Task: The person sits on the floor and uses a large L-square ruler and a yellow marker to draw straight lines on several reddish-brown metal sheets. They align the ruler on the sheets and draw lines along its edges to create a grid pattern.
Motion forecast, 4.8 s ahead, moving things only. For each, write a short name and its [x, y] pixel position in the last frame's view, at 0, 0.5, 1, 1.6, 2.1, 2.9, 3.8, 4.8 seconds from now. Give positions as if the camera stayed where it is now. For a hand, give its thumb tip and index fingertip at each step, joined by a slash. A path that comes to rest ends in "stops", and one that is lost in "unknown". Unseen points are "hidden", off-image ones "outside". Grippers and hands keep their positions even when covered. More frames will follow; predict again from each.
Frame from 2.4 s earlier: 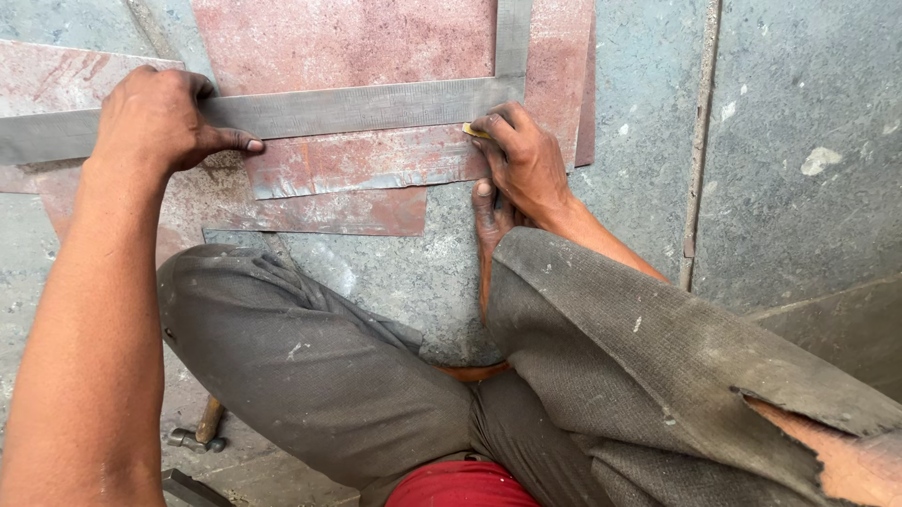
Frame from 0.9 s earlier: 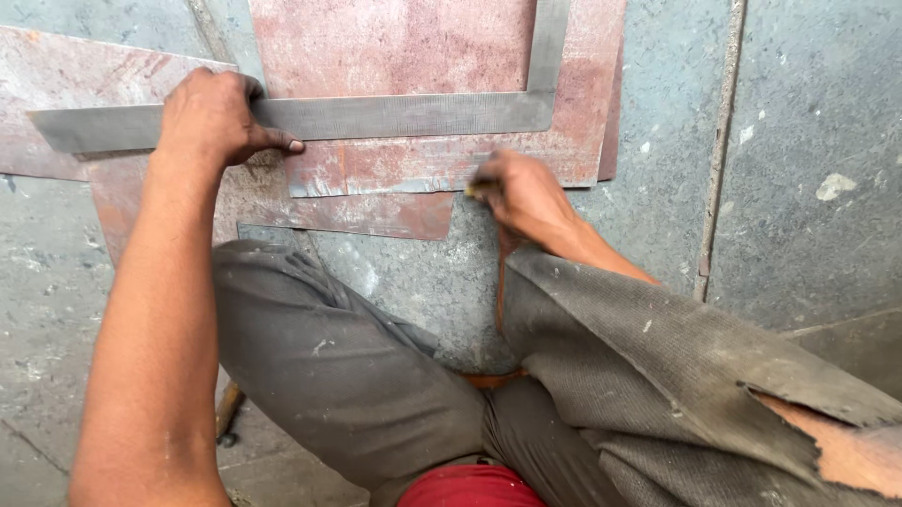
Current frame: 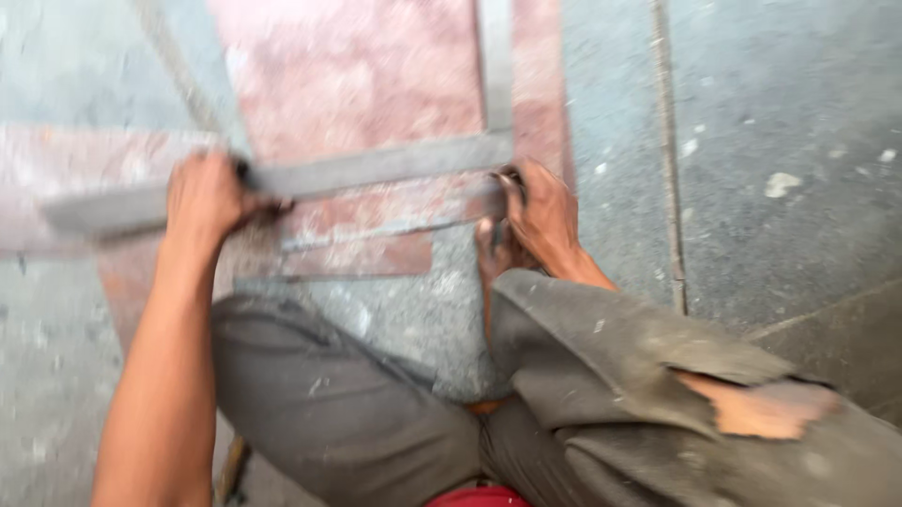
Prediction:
steel L-square ruler: [374, 166] [375, 143] [379, 41] [389, 40] [393, 29] [394, 27] [397, 34] [411, 23]
yellow marker: [505, 177] [554, 158] [472, 106] [533, 45] [526, 37] [524, 35] hidden hidden
left hand: [283, 206]/[236, 174] [277, 184]/[235, 149] [277, 83]/[235, 42] [287, 86]/[240, 39] [290, 84]/[248, 37] [295, 84]/[256, 40] [294, 80]/[256, 33] [234, 97]/[182, 44]
right hand: [506, 190]/[506, 180] [552, 164]/[552, 156] [475, 119]/[472, 103] [519, 55]/[521, 44] [523, 35]/[523, 34] [515, 42]/[517, 33] [528, 97]/[524, 96] [356, 78]/[351, 69]

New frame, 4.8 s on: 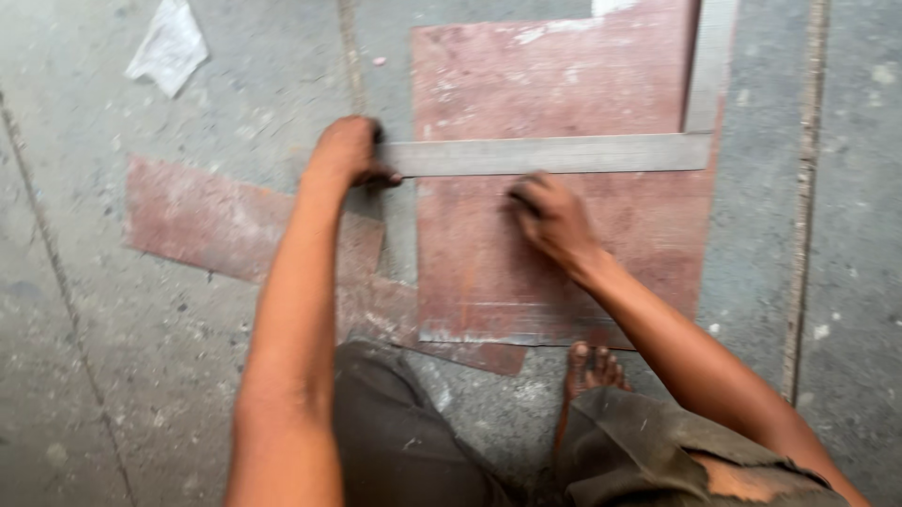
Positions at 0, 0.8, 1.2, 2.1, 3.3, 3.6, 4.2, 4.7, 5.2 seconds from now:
steel L-square ruler: [564, 155] [573, 150] [575, 152] [490, 169] [510, 164] stops
yellow marker: hidden [440, 178] [512, 159] [679, 115] [600, 189] [587, 185] [581, 209] [586, 188] hidden
left hand: [404, 184]/[380, 138] [413, 179]/[390, 132] [412, 181]/[385, 145] [405, 192]/[378, 155] [414, 189]/[387, 155] stops
right hand: [508, 197]/[507, 189] [435, 173]/[442, 172] [473, 236]/[470, 235] [687, 122]/[685, 122] [590, 196]/[595, 183] [591, 183]/[594, 186] [589, 215]/[581, 216] [581, 187]/[585, 186] [581, 264]/[586, 265]

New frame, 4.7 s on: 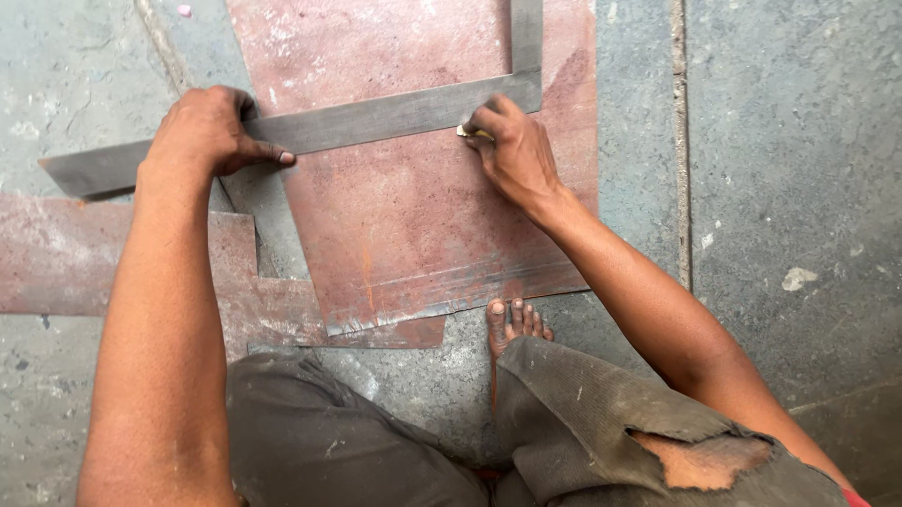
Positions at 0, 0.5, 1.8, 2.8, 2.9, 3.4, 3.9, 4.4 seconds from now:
steel L-square ruler: [392, 115] [388, 116] [411, 269] [417, 278] [418, 277] [419, 281] [417, 275] [405, 277]
yellow marker: [475, 134] hidden hidden [591, 145] [592, 122] [574, 199] [559, 262] [558, 269]
left hand: [287, 165]/[241, 123] [287, 162]/[241, 130] [323, 277]/[289, 279] [327, 288]/[290, 298] [327, 288]/[289, 296] [331, 288]/[294, 289] [327, 284]/[294, 286] [316, 288]/[287, 290]
right hand: [470, 133]/[473, 131] [487, 216]/[492, 215] [542, 294]/[542, 282] [593, 159]/[583, 140] [585, 139]/[578, 127] [540, 101]/[536, 89] [569, 281]/[558, 259] [566, 287]/[564, 270]

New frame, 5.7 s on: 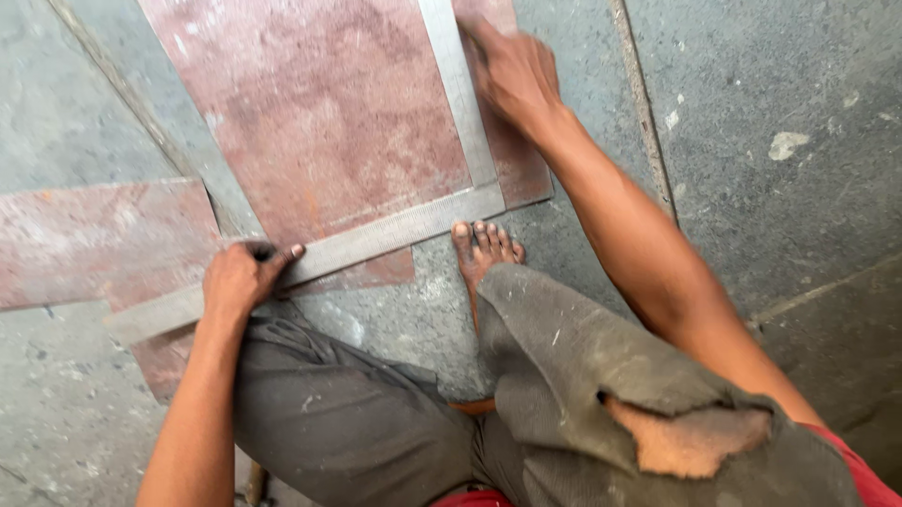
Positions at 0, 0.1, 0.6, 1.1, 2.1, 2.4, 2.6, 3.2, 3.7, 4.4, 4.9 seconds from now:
steel L-square ruler: [388, 234] [386, 233] [390, 213] [360, 223] [365, 236] [367, 234] [367, 237] [374, 247] [372, 248] [360, 243] [364, 245]
yellow marker: hidden hidden [547, 171] [502, 180] [463, 228] [465, 211] [474, 95] [402, 11] [434, 107] [472, 220] [473, 137]
left hand: [301, 250]/[273, 259] [302, 249]/[274, 258] [312, 230]/[276, 251] [276, 244]/[248, 258] [275, 267]/[244, 285] [276, 265]/[243, 283] [277, 267]/[246, 282] [281, 280]/[238, 305] [282, 279]/[249, 295] stops
right hand: [477, 48]/[463, 24] [500, 136]/[489, 109] [562, 184]/[555, 175] [520, 187]/[513, 180] [482, 235]/[473, 222] [486, 208]/[476, 200] [487, 112]/[484, 105] [424, 25]/outside [420, 21]/outside [494, 225]/[483, 214] [482, 148]/[473, 136]

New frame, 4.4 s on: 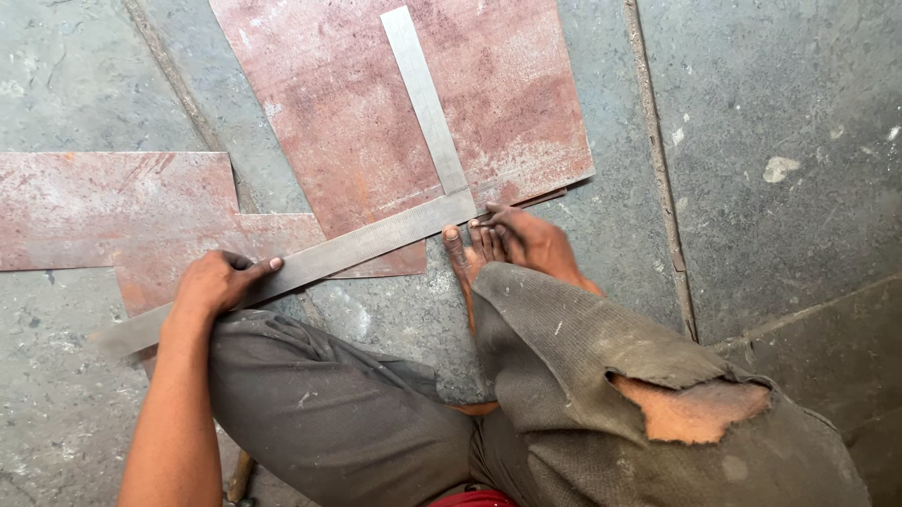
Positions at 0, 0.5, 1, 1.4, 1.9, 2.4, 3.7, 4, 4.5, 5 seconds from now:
steel L-square ruler: [366, 241] [370, 243] [371, 247] [366, 235] [264, 269] [264, 274] [265, 301] [262, 301] [262, 304] [265, 309]
yellow marker: [482, 221] [490, 141] [506, 155] [518, 166] [452, 194] [363, 259] [324, 81] [320, 82] [324, 88] [324, 91]
left hand: [279, 264]/[249, 277] [283, 265]/[252, 281] [286, 267]/[252, 284] [274, 260]/[240, 282] [175, 298]/[150, 308] [180, 303]/[153, 309] [183, 320]/[156, 334] [182, 320]/[162, 334] [180, 320]/[160, 339] [181, 325]/[161, 345]
right hand: [504, 227]/[493, 216] [497, 152]/[490, 141] [454, 111]/[444, 87] [530, 194]/[519, 179] [471, 200]/[471, 194] [378, 261]/[368, 248] [349, 97]/[317, 61] [346, 98]/[314, 61] [345, 101]/[316, 60] [341, 103]/[316, 70]

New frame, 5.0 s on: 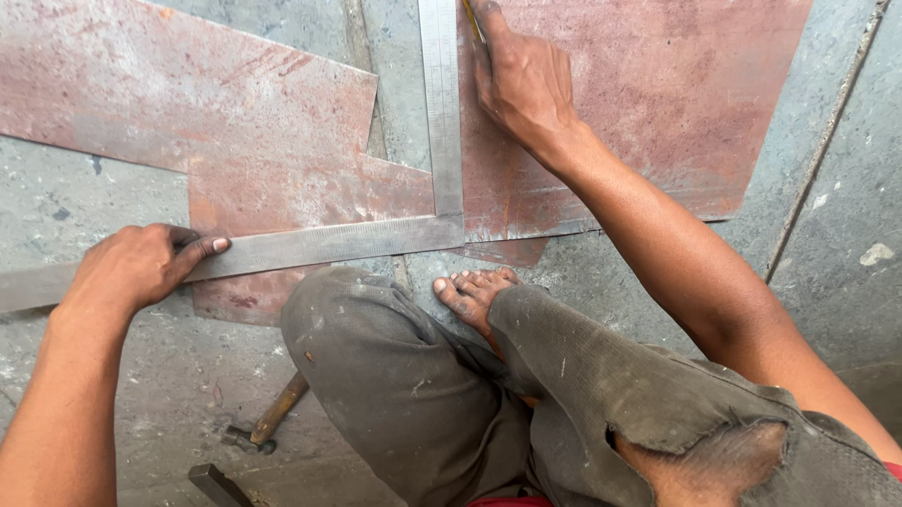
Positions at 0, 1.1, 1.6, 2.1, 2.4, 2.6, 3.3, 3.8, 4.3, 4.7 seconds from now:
steel L-square ruler: [313, 245] [315, 230] [222, 217] [100, 247] [87, 272] [72, 267] [186, 233] [231, 220] [273, 205] [329, 196]
yellow marker: [474, 21] [483, 244] [598, 242] [836, 206] outside hidden hidden hidden hidden hidden
large notched reddish-brown metal sheet: [623, 85] [623, 85] [623, 85] outside outside outside outside outside [448, 37] [461, 32]
left hand: [223, 245]/[187, 258] [228, 235]/[196, 243] [156, 320]/[142, 335] [149, 367]/[178, 356] [140, 379]/[192, 367] [136, 386]/[183, 374] [175, 346]/[200, 337] [219, 335]/[237, 330] [239, 322]/[253, 336] [259, 312]/[255, 320]
right hand: [485, 42]/outside [504, 265]/[490, 220] [597, 216]/[575, 213] [731, 132]/[731, 143] outside outside [669, 90]/[678, 76] [666, 94]/[683, 81] [617, 194]/[633, 186] [606, 200]/[623, 193]

